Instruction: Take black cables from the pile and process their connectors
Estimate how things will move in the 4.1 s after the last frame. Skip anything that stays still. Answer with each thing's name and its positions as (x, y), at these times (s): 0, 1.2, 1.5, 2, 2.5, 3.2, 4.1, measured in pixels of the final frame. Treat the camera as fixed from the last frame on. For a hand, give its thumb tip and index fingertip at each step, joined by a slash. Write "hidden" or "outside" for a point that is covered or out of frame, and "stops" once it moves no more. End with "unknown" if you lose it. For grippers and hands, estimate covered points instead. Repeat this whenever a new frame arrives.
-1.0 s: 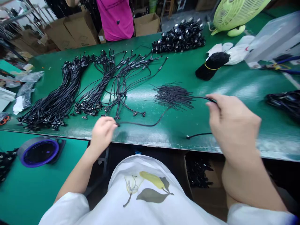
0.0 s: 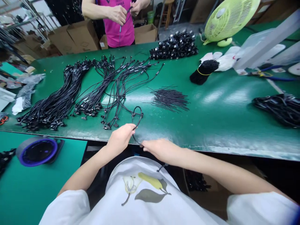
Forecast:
black cable with connectors: (137, 141) (122, 110) (139, 130) (137, 127) (141, 137) (138, 130) (146, 138)
left hand: (133, 130)/(136, 130) (104, 118)/(111, 115) (139, 135)/(141, 140) (133, 130)/(136, 136) (142, 141)/(142, 146) (140, 133)/(140, 141) (148, 136)/(145, 142)
right hand: (145, 150)/(146, 151) (162, 129)/(160, 129) (145, 139)/(147, 144) (144, 118)/(143, 125) (142, 120)/(138, 128) (145, 123)/(137, 119) (150, 135)/(151, 136)

